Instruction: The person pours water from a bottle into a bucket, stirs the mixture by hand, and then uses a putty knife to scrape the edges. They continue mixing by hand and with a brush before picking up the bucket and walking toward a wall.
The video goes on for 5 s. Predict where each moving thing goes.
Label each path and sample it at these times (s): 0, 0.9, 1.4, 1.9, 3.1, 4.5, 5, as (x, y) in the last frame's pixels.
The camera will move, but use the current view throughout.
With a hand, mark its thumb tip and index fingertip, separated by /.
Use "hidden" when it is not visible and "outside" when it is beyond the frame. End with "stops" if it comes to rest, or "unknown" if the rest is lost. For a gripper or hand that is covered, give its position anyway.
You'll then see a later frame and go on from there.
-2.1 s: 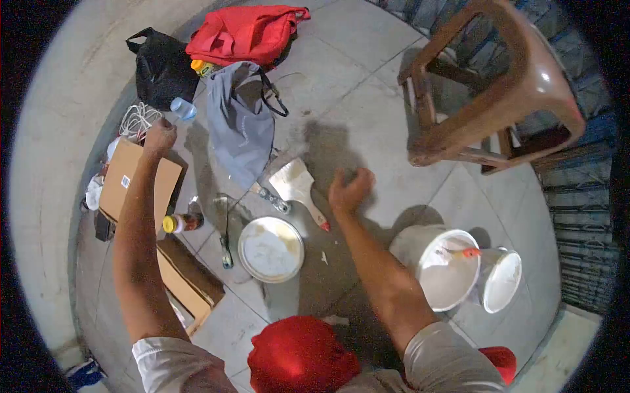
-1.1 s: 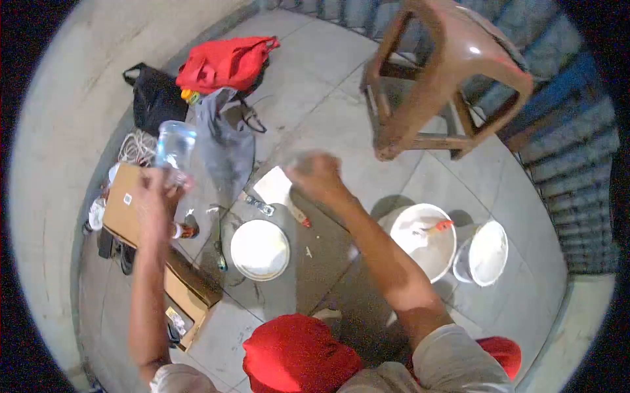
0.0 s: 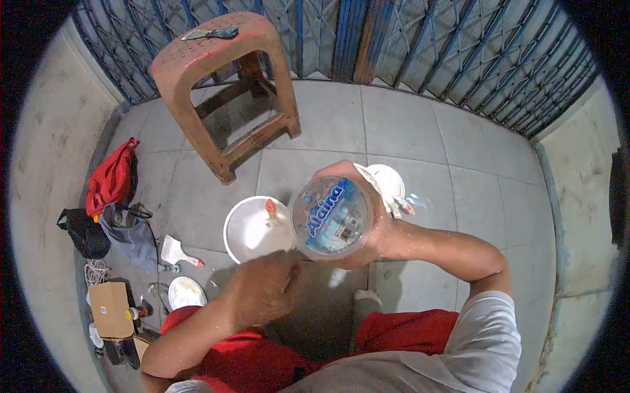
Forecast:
clear plastic water cup with blue label: (330, 217) (291, 257) (281, 264) (232, 242) (198, 217) (192, 216) (180, 204)
metal putty knife with dark handle: (211, 34) (211, 34) (211, 34) (211, 34) (228, 161) (221, 238) (214, 85)
left hand: (301, 284)/(294, 272) (263, 271)/(262, 278) (265, 267)/(263, 282) (268, 258)/(241, 206) (215, 221)/(188, 200) (217, 220)/(183, 201) (203, 202)/(174, 193)
right hand: (319, 261)/(309, 188) (293, 275)/(270, 224) (290, 274)/(260, 237) (255, 276)/(236, 226) (252, 189)/(249, 163) (291, 262)/(269, 229) (248, 87)/(252, 90)

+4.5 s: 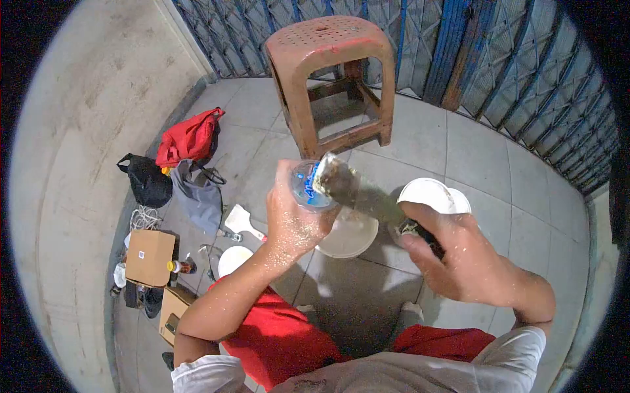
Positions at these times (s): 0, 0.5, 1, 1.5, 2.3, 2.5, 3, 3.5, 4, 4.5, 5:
clear plastic water cup with blue label: (311, 185) (292, 172) (309, 173) (343, 183) (369, 205) (370, 209) (368, 211) stops
metal putty knife with dark handle: (376, 201) (388, 81) (308, 36) (321, 40) stops
left hand: (339, 194)/(311, 168) (328, 175)/(297, 160) (332, 180)/(304, 160) (363, 199)/(331, 155) (319, 193)/(301, 171) (316, 194)/(298, 172) (323, 198)/(303, 175) (324, 199)/(305, 177) unknown
right hand: (415, 238)/(406, 207) (393, 90)/(391, 94) (318, 42)/(326, 34) (345, 219)/(334, 180) (378, 220)/(377, 190) (380, 222)/(376, 193) (380, 221)/(376, 197) (378, 222)/(372, 198) (378, 221)/(370, 199) (372, 224)/(369, 201) (377, 222)/(366, 199)

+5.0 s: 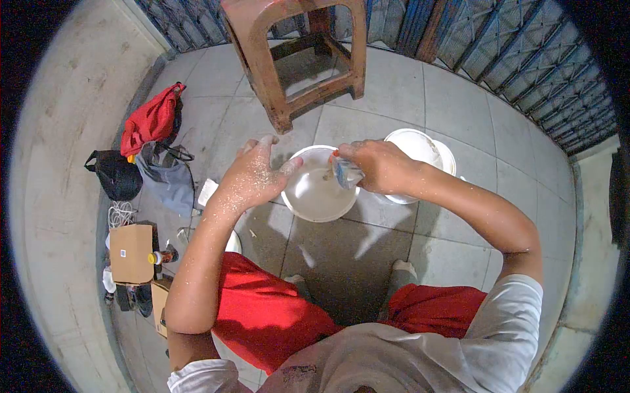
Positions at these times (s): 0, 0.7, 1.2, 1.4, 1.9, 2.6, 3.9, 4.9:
clear plastic water cup with blue label: (346, 172) (346, 172) (347, 172) (346, 172) (344, 164) (214, 136) (232, 163) (232, 163)
paintbrush with orange-tipped wooden handle: (330, 168) (330, 168) (330, 168) (330, 168) (330, 168) (330, 168) (323, 174) (317, 205)
left hand: (298, 159)/(274, 138) (300, 162)/(274, 140) (300, 164)/(273, 142) (300, 162)/(273, 140) (275, 169)/(256, 162) (307, 276)/(303, 263) (322, 275)/(318, 262) (335, 281)/(335, 266)
right hand: (359, 179)/(345, 154) (354, 179)/(348, 156) (358, 174)/(346, 155) (359, 174)/(345, 155) (354, 179)/(345, 153) (203, 136)/(217, 119) (338, 164)/(334, 152) (324, 203)/(326, 199)

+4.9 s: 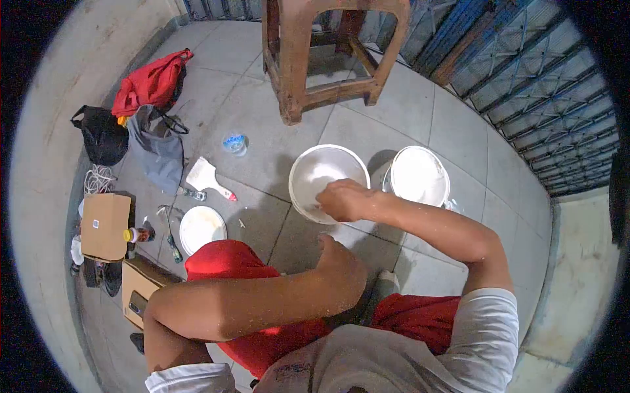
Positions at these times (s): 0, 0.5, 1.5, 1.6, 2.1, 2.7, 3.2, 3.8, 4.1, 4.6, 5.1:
paintbrush with orange-tipped wooden handle: (319, 205) (317, 177) (330, 201) hidden hidden hidden hidden hidden (331, 190) (328, 188) (325, 187)
right hand: (332, 205)/(333, 201) (331, 184)/(330, 183) (343, 197)/(341, 195) (339, 187)/(338, 185) (331, 208)/(333, 207) (324, 200)/(330, 197) (324, 186)/(324, 183) (330, 184)/(329, 185) (338, 184)/(338, 180) (328, 202)/(328, 201) (331, 182)/(333, 175)

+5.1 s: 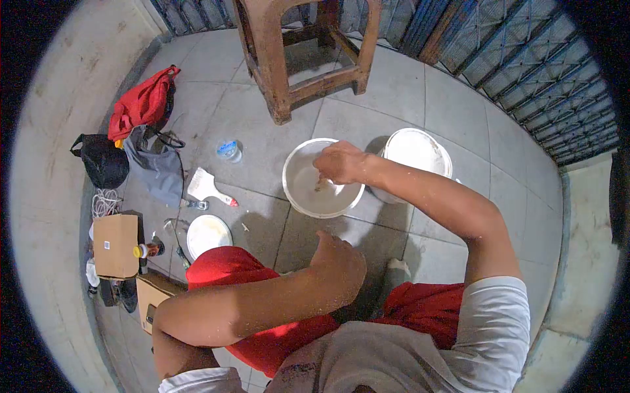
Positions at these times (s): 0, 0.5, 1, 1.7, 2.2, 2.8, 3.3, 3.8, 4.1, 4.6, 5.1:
paintbrush with orange-tipped wooden handle: (321, 182) (317, 176) (322, 178) (313, 175) (314, 177) (316, 175) (317, 173) (314, 179) (310, 177) stops
right hand: (323, 175)/(325, 169) (327, 176)/(325, 174) (334, 176)/(331, 172) (325, 170)/(325, 169) (330, 170)/(329, 168) (322, 169)/(321, 168) (324, 171)/(329, 165) (326, 173)/(329, 166) (328, 176)/(325, 173) (327, 173)/(326, 170) (320, 198)/(319, 197)

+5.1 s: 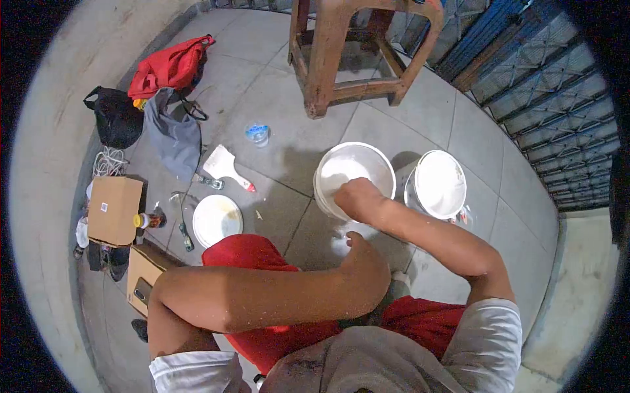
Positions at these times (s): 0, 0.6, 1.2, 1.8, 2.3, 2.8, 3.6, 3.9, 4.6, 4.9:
paintbrush with orange-tipped wooden handle: (344, 176) (343, 175) (346, 194) hidden hidden hidden hidden hidden hidden (347, 181)
left hand: (370, 285)/(364, 271) (376, 294)/(371, 269) (369, 289)/(370, 270) (376, 294)/(370, 268) (375, 295)/(369, 268) (368, 289)/(368, 270) (379, 295)/(373, 268) stops
right hand: (349, 201)/(347, 199) (362, 178)/(361, 178) (351, 189)/(360, 187) (347, 190)/(345, 190) (362, 180)/(361, 178) (357, 195)/(364, 193) (348, 193)/(348, 190) (368, 195)/(369, 194) (356, 199)/(360, 196) (354, 178)/(359, 177)

